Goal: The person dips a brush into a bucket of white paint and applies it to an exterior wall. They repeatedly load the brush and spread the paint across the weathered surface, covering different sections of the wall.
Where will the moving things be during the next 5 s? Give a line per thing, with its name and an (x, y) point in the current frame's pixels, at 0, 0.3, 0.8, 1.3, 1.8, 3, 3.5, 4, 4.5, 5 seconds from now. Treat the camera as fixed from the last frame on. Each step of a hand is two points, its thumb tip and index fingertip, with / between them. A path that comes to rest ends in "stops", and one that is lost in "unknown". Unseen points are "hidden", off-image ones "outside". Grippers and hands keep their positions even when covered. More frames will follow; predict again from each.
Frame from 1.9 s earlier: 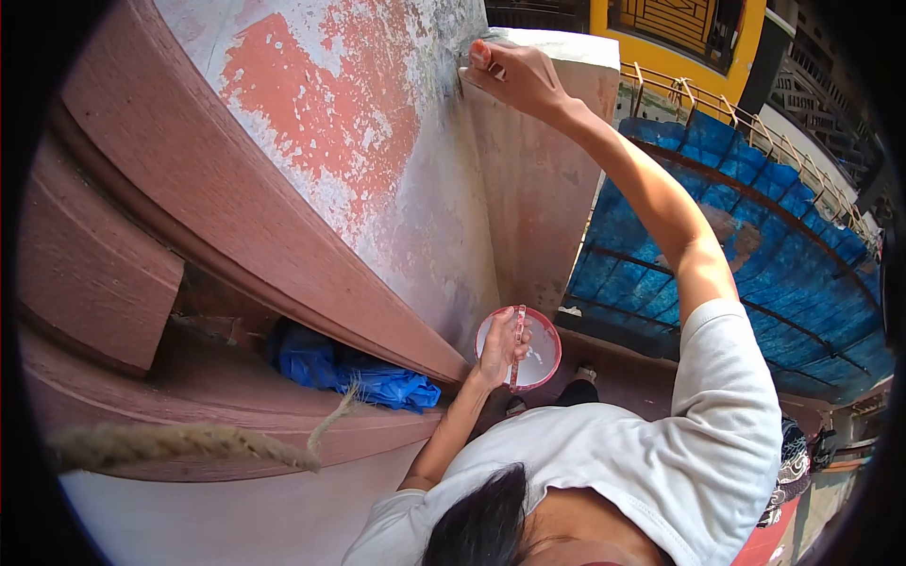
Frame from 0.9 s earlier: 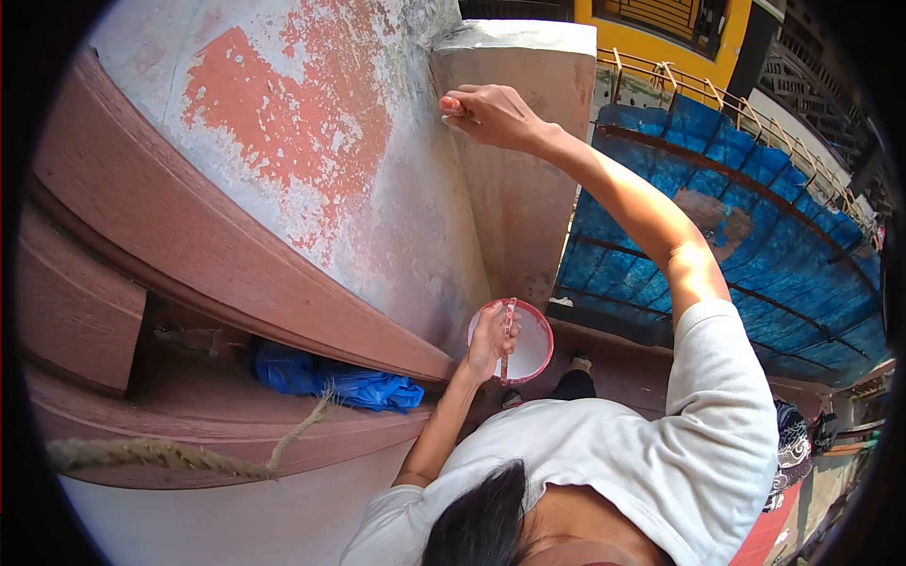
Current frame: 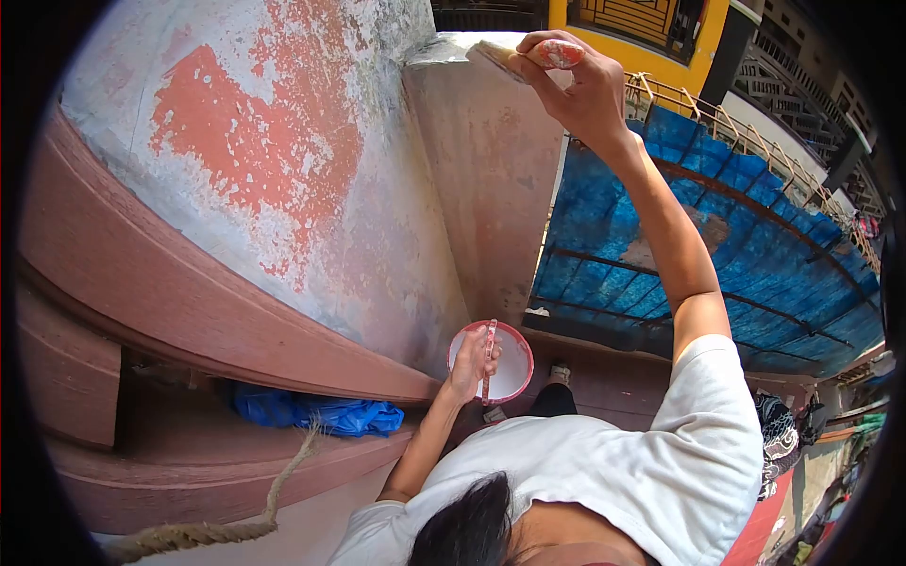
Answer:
wide paintbrush with orange-tipped wooden handle: (515, 61) (515, 123) (534, 170) (630, 147) (547, 320) (558, 314) (562, 307) (564, 307) (561, 316) (549, 331)
small red paint bucket: (491, 362) (493, 359) (490, 358) (493, 352) (532, 333) (572, 318) (582, 331) (578, 333) (578, 348) (560, 371)
left hand: (478, 327)/(501, 341) (480, 326)/(503, 340) (477, 324)/(500, 338) (470, 327)/(495, 336) (501, 326)/(523, 328) (531, 316)/(558, 312) (525, 342)/(553, 326) (525, 347)/(550, 326) (526, 360)/(548, 340) (512, 385)/(535, 358)
right hand: (506, 71)/(521, 60) (517, 124)/(520, 114) (538, 169)/(543, 161) (636, 153)/(640, 142) (551, 321)/(548, 316) (559, 308)/(559, 308) (571, 276)/(565, 282) (578, 274)/(570, 282) (570, 283)/(564, 290) (551, 298)/(546, 305)

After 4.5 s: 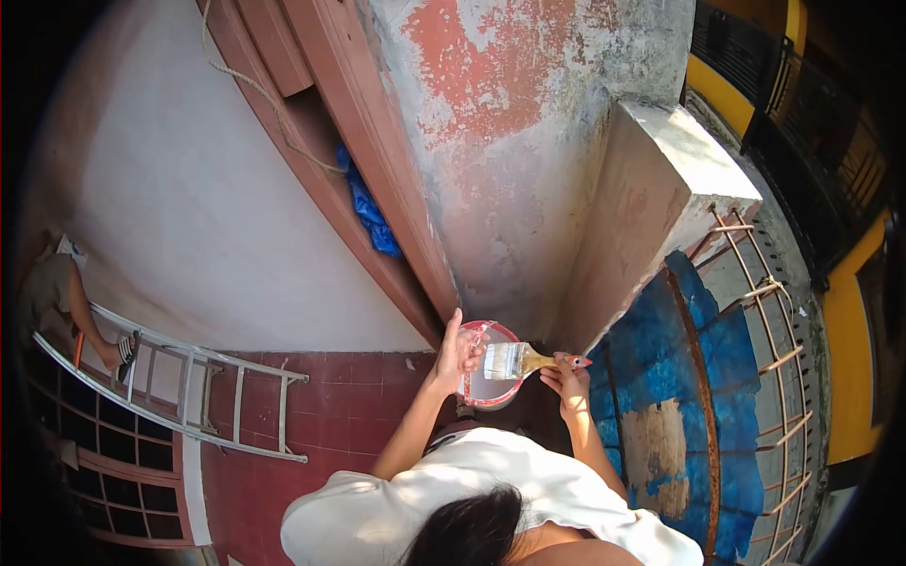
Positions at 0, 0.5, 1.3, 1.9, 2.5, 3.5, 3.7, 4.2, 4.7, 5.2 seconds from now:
wide paintbrush with orange-tipped wooden handle: (527, 361) (508, 354) (526, 357) (528, 352) (496, 108) (378, 23) (410, 120) (419, 149) (403, 44) (440, 205)
small red paint bucket: (486, 365) (462, 357) (487, 355) (480, 352) (416, 347) (400, 347) (403, 349) (398, 348) (404, 350) (414, 351)
left hand: (451, 310)/(488, 340) (432, 310)/(471, 337) (448, 307)/(481, 337) (440, 305)/(475, 334) (371, 312)/(409, 329) (367, 310)/(391, 330) (372, 312)/(397, 333) (372, 314)/(396, 334) (375, 318)/(398, 338) (387, 318)/(408, 340)
right hand: (559, 356)/(554, 357) (537, 341)/(531, 343) (559, 349)/(551, 350) (563, 342)/(553, 347) (543, 111)/(540, 109) (405, 64)/(382, 51) (431, 161)/(414, 143) (423, 147)/(424, 144) (403, 64)/(398, 56) (451, 218)/(448, 214)

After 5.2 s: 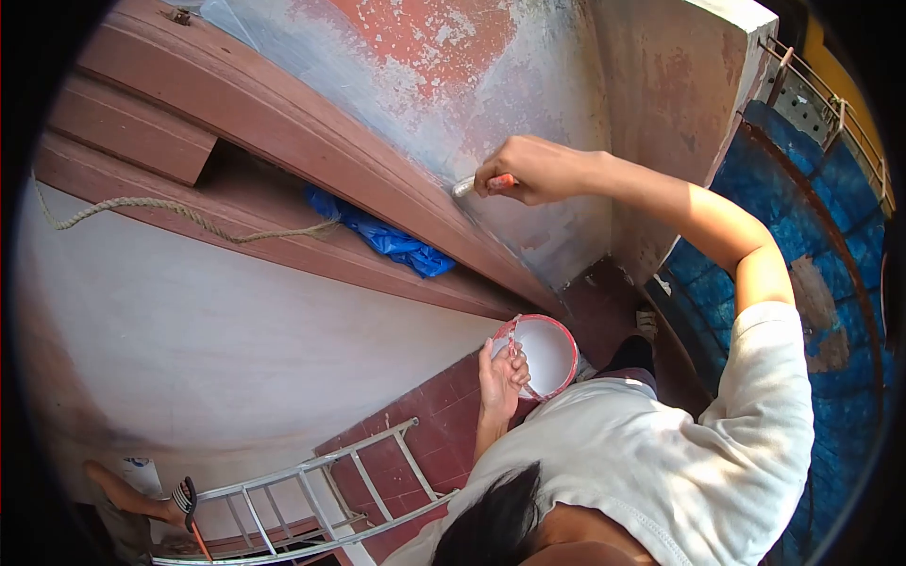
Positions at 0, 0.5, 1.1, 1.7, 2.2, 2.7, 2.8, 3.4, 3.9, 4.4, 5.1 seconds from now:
wide paintbrush with orange-tipped wooden handle: (474, 184) (376, 54) (446, 109) (455, 145) (456, 153) (288, 14) outside (386, 90) hidden outside outside
small red paint bucket: (534, 357) (527, 354) (527, 350) (527, 347) (523, 347) (513, 348) (513, 349) (518, 354) (521, 352) (531, 353) (531, 352)
right hand: (498, 190)/(491, 188) (439, 64)/(429, 62) (472, 97)/(466, 94) (467, 139)/(460, 135) (468, 142)/(461, 137) outside (323, 6)/(305, 1) (405, 80)/(402, 79) outside outside outside

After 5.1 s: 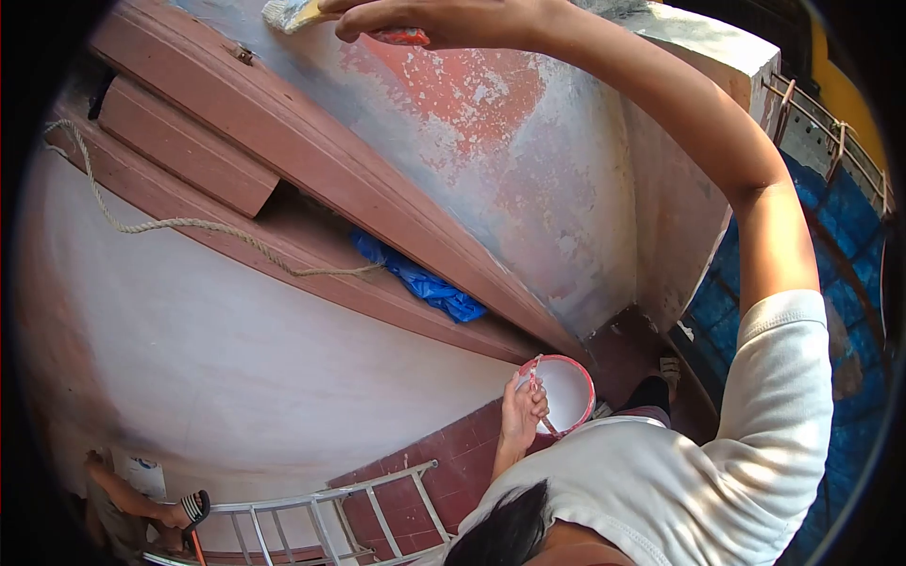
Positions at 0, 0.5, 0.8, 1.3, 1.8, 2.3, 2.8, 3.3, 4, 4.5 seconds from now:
wide paintbrush with orange-tipped wooden handle: (314, 11) (513, 227) (526, 238) (542, 252) (527, 217) (507, 172) (407, 60) (612, 327) (578, 372) (622, 340)
small red paint bucket: (553, 395) (558, 392) (556, 392) (554, 393) (551, 393) (553, 394) (556, 390) (559, 367) (574, 360) (576, 353)
right hand: (382, 40)/(349, 41) (537, 240)/(537, 236) unknown

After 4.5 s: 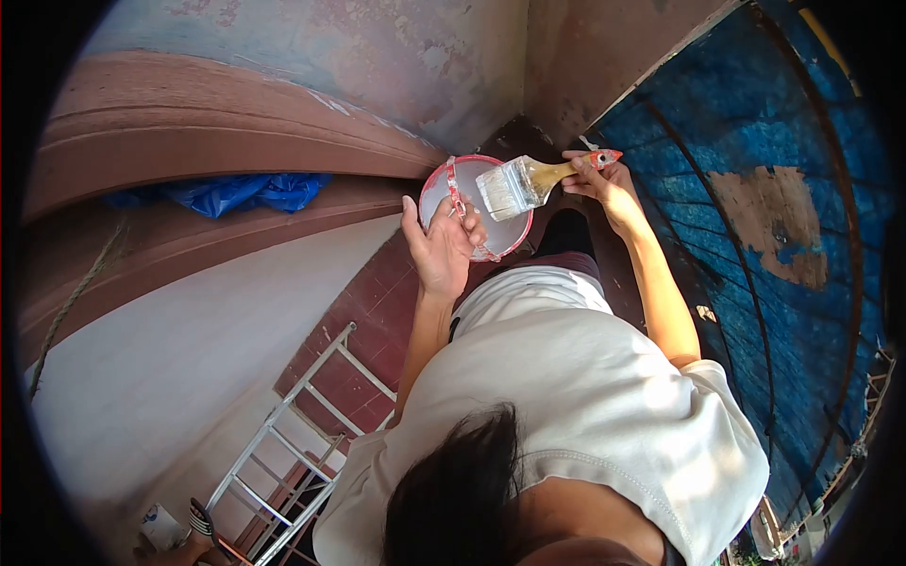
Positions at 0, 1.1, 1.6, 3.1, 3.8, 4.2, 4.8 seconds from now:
wide paintbrush with orange-tipped wooden handle: (537, 177) hidden hidden hidden (406, 41) hidden hidden
small red paint bucket: (477, 208) (455, 239) (457, 240) (474, 253) (473, 247) stops
left hand: (397, 201)/(469, 204) (370, 231)/(439, 221) (385, 224)/(449, 217) (417, 226)/(474, 227) (421, 221)/(475, 223) stops

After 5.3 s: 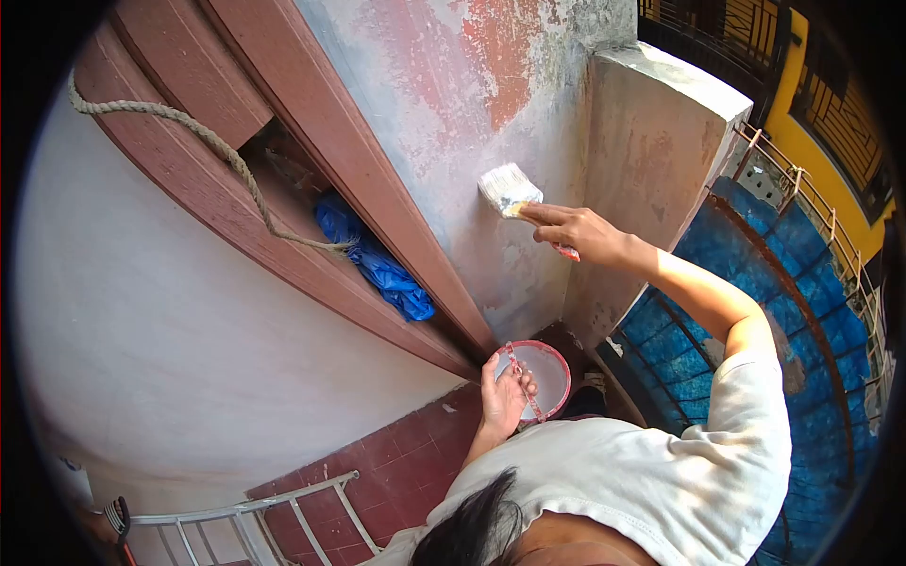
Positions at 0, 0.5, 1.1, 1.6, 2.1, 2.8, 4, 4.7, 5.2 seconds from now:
wide paintbrush with orange-tipped wooden handle: (520, 205) (523, 170) (527, 117) (517, 160) (452, 43) (480, 193) hidden (493, 115) (500, 66)
small red paint bucket: (528, 381) (531, 378) (534, 378) (529, 380) (526, 384) (520, 383) (546, 361) (568, 368) (557, 361)
left hand: (489, 356)/(523, 367) (502, 350)/(529, 363) (499, 351)/(529, 363) (497, 355)/(526, 367) (498, 354)/(526, 365) (495, 357)/(521, 368) (510, 339)/(539, 349) (528, 348)/(555, 356) (530, 335)/(554, 346)
right hand: (555, 235)/(543, 232) outside (561, 124)/(556, 125) (553, 203)/(549, 198) (489, 42)/(482, 44) (518, 226)/(509, 221) (548, 38)/(538, 34) (509, 119)/(499, 116) (542, 121)/(518, 110)

